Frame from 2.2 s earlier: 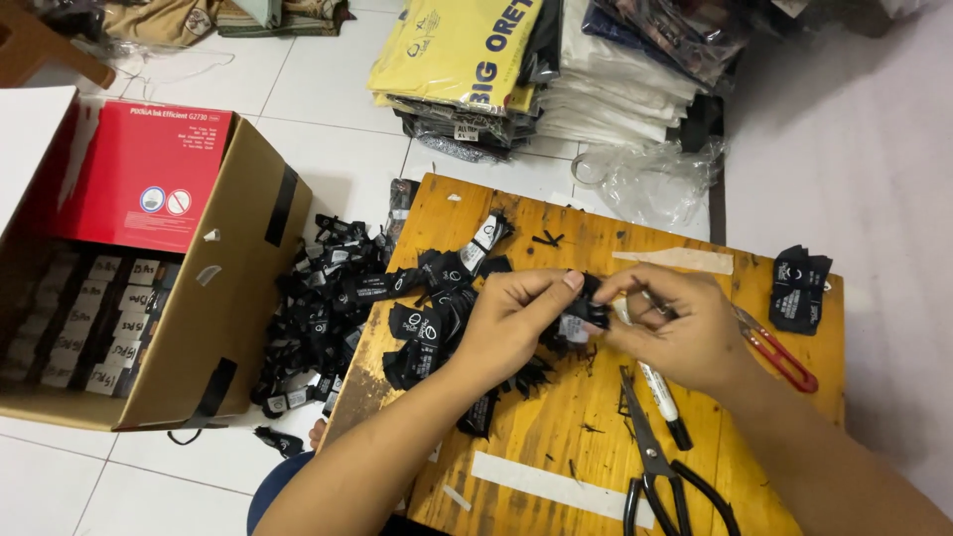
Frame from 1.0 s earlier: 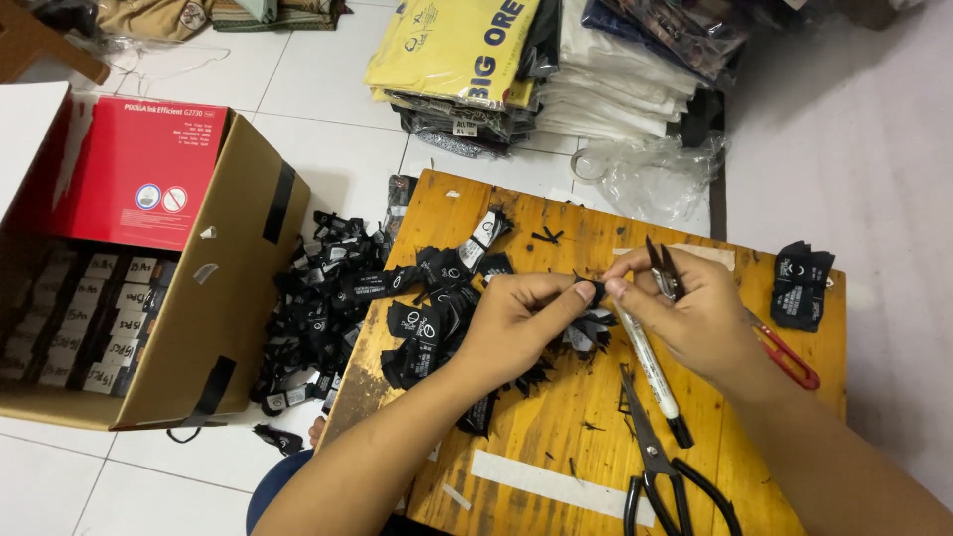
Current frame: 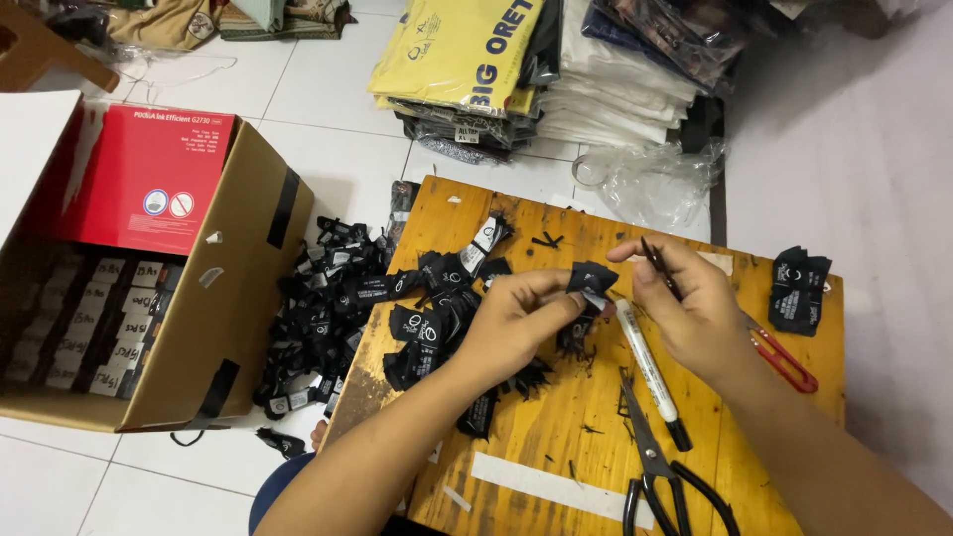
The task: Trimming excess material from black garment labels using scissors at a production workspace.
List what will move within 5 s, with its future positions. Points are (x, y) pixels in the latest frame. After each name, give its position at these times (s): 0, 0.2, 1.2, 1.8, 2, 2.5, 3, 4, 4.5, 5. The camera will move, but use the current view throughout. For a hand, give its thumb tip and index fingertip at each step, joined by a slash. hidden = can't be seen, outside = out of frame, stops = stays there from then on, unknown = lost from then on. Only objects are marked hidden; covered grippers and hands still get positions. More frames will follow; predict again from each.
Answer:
black thread snips: (660, 270) (643, 283) (652, 275) (666, 276) (661, 272) (697, 255) (674, 270) (664, 278) (668, 288) (657, 279)
bundle of black garment labels: (587, 295) (586, 298) (583, 303) (597, 289) (595, 295) (581, 278) (567, 270) (559, 265) (546, 269) (539, 269)
left hand: (579, 301)/(599, 281) (578, 299)/(599, 284) (573, 285)/(581, 273) (604, 319)/(590, 268) (606, 318)/(600, 273) (586, 296)/(570, 264) (569, 283)/(549, 267) (567, 275)/(553, 251) (589, 300)/(561, 252) (592, 297)/(563, 251)
right hand: (640, 271)/(616, 255) (591, 327)/(603, 277) (607, 289)/(607, 273) (609, 288)/(624, 274) (609, 290)/(626, 273) (643, 258)/(643, 263) (624, 262)/(620, 269) (607, 295)/(610, 281) (611, 300)/(611, 291) (614, 280)/(614, 288)

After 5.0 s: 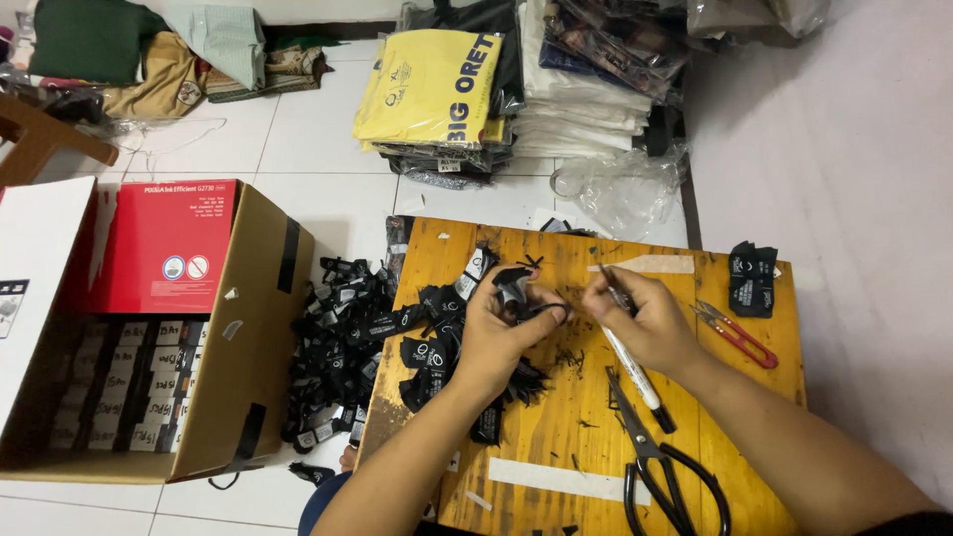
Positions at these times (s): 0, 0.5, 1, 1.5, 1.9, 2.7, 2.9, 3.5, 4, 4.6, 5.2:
black thread snips: (616, 290) (568, 301) (572, 304) (571, 304) (598, 295) (617, 287) (613, 293) (644, 293) (620, 346) (623, 340) (626, 303)
bundle of black garment labels: (518, 295) (503, 291) (510, 298) (511, 298) (509, 294) (554, 303) (558, 308) (543, 296) (541, 295) (535, 290) (532, 294)
left hand: (565, 313)/(537, 276) (551, 297)/(523, 277) (558, 300)/(529, 285) (560, 301)/(530, 286) (560, 302)/(528, 276) (571, 313)/(542, 265) (570, 319)/(540, 267) (556, 302)/(526, 260) (551, 301)/(522, 270) (542, 294)/(514, 266) (546, 299)/(520, 256)
right hand: (581, 296)/(584, 302) (583, 289)/(583, 346) (585, 286)/(583, 348) (582, 286)/(586, 348) (615, 269)/(585, 322) (576, 293)/(571, 287) (572, 307)/(573, 297) (586, 307)/(588, 293) (576, 322)/(568, 324) (581, 316)/(575, 311) (581, 312)/(583, 306)

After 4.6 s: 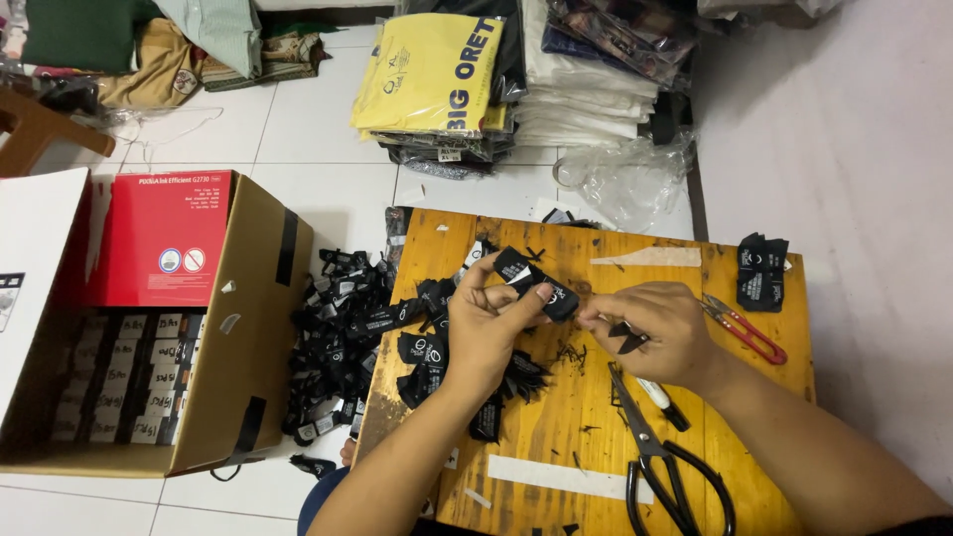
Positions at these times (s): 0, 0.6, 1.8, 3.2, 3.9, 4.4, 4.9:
black thread snips: (627, 338) (630, 299) (616, 303) (893, 310) hidden hidden (601, 406)
bundle of black garment labels: (536, 284) (533, 288) (561, 316) (774, 276) stops
bundle of black garment labels: (487, 420) (487, 420) (487, 420) (487, 420) (487, 420) (487, 420) (520, 446)
left hand: (543, 289)/(514, 260) (547, 295)/(520, 249) (577, 308)/(557, 289) (522, 363)/(541, 318) outside outside outside
right hand: (584, 313)/(577, 308) (583, 309)/(586, 302) (578, 329)/(581, 317) (941, 297)/(854, 304) (526, 274)/(552, 291) (504, 439)/(534, 399) (579, 429)/(611, 431)

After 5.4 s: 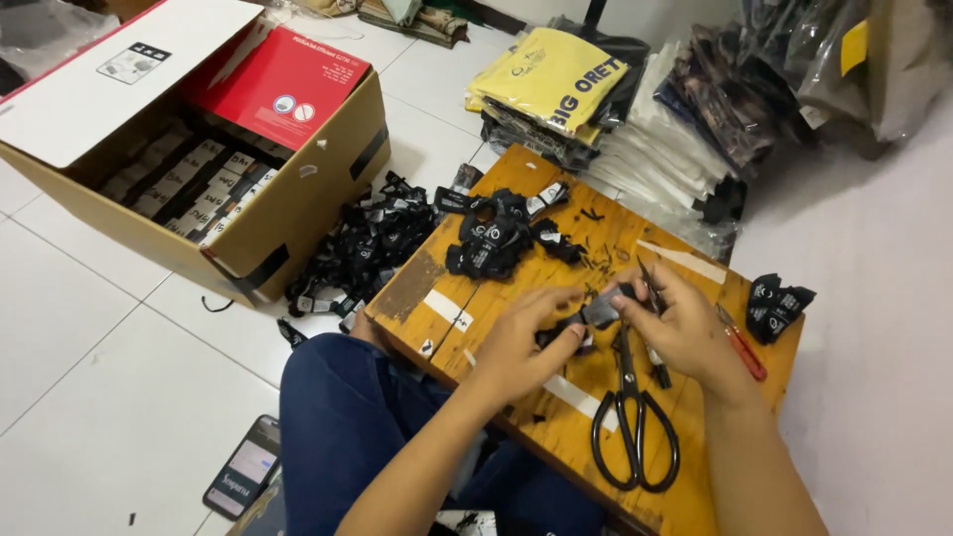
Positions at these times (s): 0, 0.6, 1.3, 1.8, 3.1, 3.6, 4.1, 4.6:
black thread snips: (652, 289) (623, 294) (618, 309) (623, 283) (607, 291) (607, 286) (559, 295) (564, 307)
bundle of black garment labels: (584, 317) (563, 310) (555, 327) (569, 305) (534, 309) stops
left hand: (582, 332)/(583, 298) (560, 318)/(560, 302) (564, 344)/(558, 315) (572, 330)/(544, 255) (527, 293)/(532, 283) (539, 304)/(549, 306) (530, 291)/(539, 309) (544, 297)/(557, 298)
right hand: (606, 300)/(632, 301) (567, 332)/(616, 298) (568, 310)/(610, 326) (576, 306)/(615, 300) (549, 305)/(598, 298) (563, 299)/(598, 302) (564, 280)/(554, 312) (566, 282)/(575, 331)

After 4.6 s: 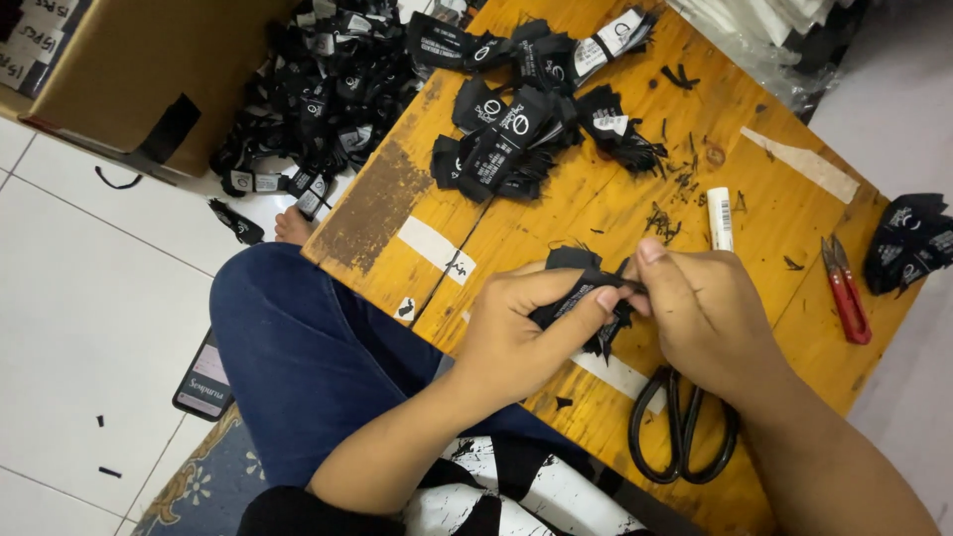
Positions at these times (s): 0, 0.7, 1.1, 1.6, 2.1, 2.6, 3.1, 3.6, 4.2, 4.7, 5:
black thread snips: (633, 284) (629, 287) (629, 286) (628, 287) (644, 275) (704, 290) (720, 279) (704, 273) (705, 280) (704, 284) (671, 269)
left hand: (616, 297)/(638, 297) (620, 298)/(634, 301) (622, 299)/(637, 301) (622, 301)/(636, 303) (620, 296)/(633, 306) (584, 289)/(622, 304) (599, 293)/(634, 253) (607, 297)/(604, 224) (562, 264)/(587, 233) (613, 303)/(624, 287) (609, 290)/(623, 289)
right hand: (646, 246)/(644, 323) (637, 251)/(659, 326) (635, 252)/(660, 328) (634, 252)/(663, 329) (660, 234)/(666, 317) (609, 303)/(614, 272) (620, 287)/(639, 269) (611, 283)/(628, 269) (614, 285)/(624, 276) (622, 280)/(629, 278) (715, 236)/(650, 299)

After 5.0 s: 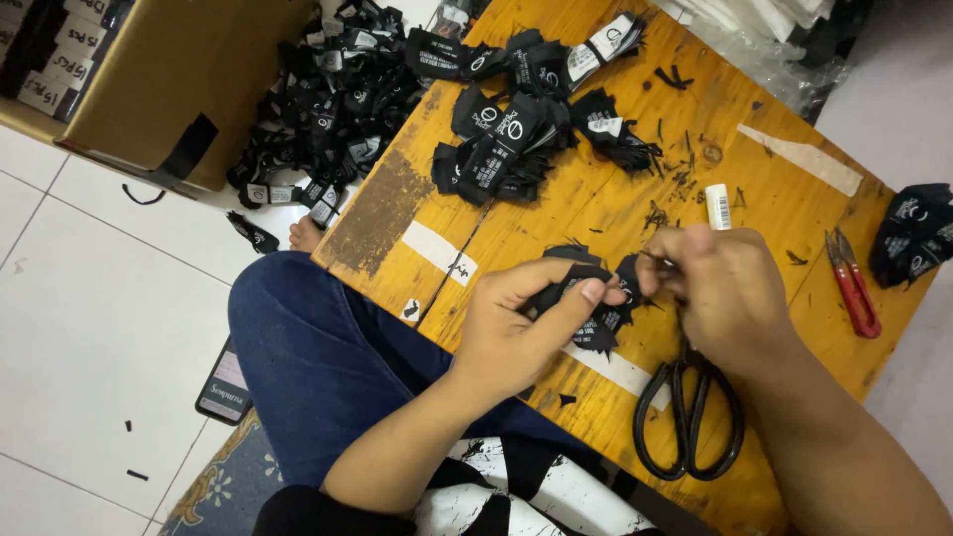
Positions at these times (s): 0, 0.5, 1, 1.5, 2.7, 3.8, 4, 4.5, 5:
black thread snips: (663, 265) (623, 276) (618, 280) (616, 278) (616, 283) (614, 287) (613, 288) (616, 285) (690, 287)
left hand: (599, 287)/(614, 285) (607, 292)/(623, 286) (608, 287)/(613, 281) (605, 287)/(611, 281) (613, 296)/(618, 297) (611, 303)/(616, 304) (616, 304)/(623, 302) (618, 304)/(625, 298) (534, 268)/(595, 280)
right hand: (701, 231)/(646, 295) (637, 242)/(631, 311) (634, 237)/(636, 322) (637, 231)/(644, 321) (631, 247)/(651, 332) (636, 251)/(654, 330) (634, 252)/(648, 330) (637, 236)/(637, 328) (601, 296)/(608, 272)

